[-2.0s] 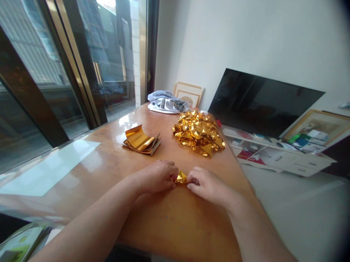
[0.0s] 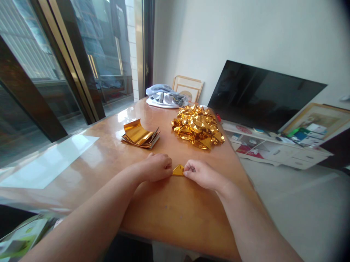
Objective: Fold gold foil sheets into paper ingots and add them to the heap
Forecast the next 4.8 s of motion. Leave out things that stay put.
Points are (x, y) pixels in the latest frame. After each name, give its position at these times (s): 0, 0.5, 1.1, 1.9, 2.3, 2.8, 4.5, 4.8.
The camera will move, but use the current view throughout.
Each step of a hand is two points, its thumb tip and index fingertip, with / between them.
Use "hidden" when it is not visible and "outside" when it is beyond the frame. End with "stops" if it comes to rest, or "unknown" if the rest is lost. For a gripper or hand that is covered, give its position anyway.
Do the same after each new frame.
left hand: (171, 170)/(168, 173) (171, 171)/(166, 172) (176, 175)/(183, 177) (174, 175)/(183, 176) (174, 174)/(183, 177) (175, 174)/(182, 176) (171, 171)/(179, 173) unknown
right hand: (186, 174)/(188, 176) (186, 174)/(185, 174) (185, 173)/(187, 174) (192, 175)/(193, 173) (198, 172)/(198, 172) (190, 177)/(185, 180) (183, 187)/(174, 176) (181, 186)/(171, 176)

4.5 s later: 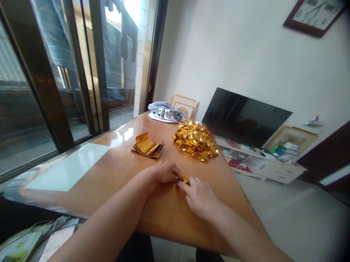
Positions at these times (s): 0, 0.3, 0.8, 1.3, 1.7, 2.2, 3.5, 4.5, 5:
folded gold foil piece: (185, 179) (184, 179) (184, 178) (186, 178) (185, 176) (185, 171) outside outside outside
right hand: (189, 193)/(179, 184) (186, 193)/(176, 184) (190, 195)/(179, 183) (206, 189)/(200, 181) (210, 195)/(204, 188) (216, 205)/(208, 197) outside outside outside

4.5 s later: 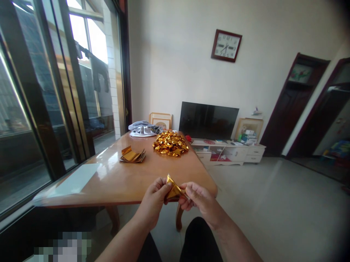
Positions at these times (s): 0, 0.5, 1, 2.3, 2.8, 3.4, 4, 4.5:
folded gold foil piece: (174, 190) (176, 190) (177, 192) (176, 195) (179, 199) (178, 200) (178, 199) (178, 202)
left hand: (174, 183)/(172, 188) (180, 189)/(179, 190) (180, 189)/(181, 194) (177, 186)/(178, 192) (179, 188)/(176, 193) (179, 187)/(178, 194) (178, 189)/(179, 186) (179, 194)/(178, 200)
right hand: (188, 190)/(180, 190) (183, 192)/(183, 192) (188, 186)/(182, 195) (186, 192)/(186, 202) (184, 194)/(184, 203) (184, 194)/(185, 202) (186, 193)/(187, 200) (186, 192)/(186, 198)

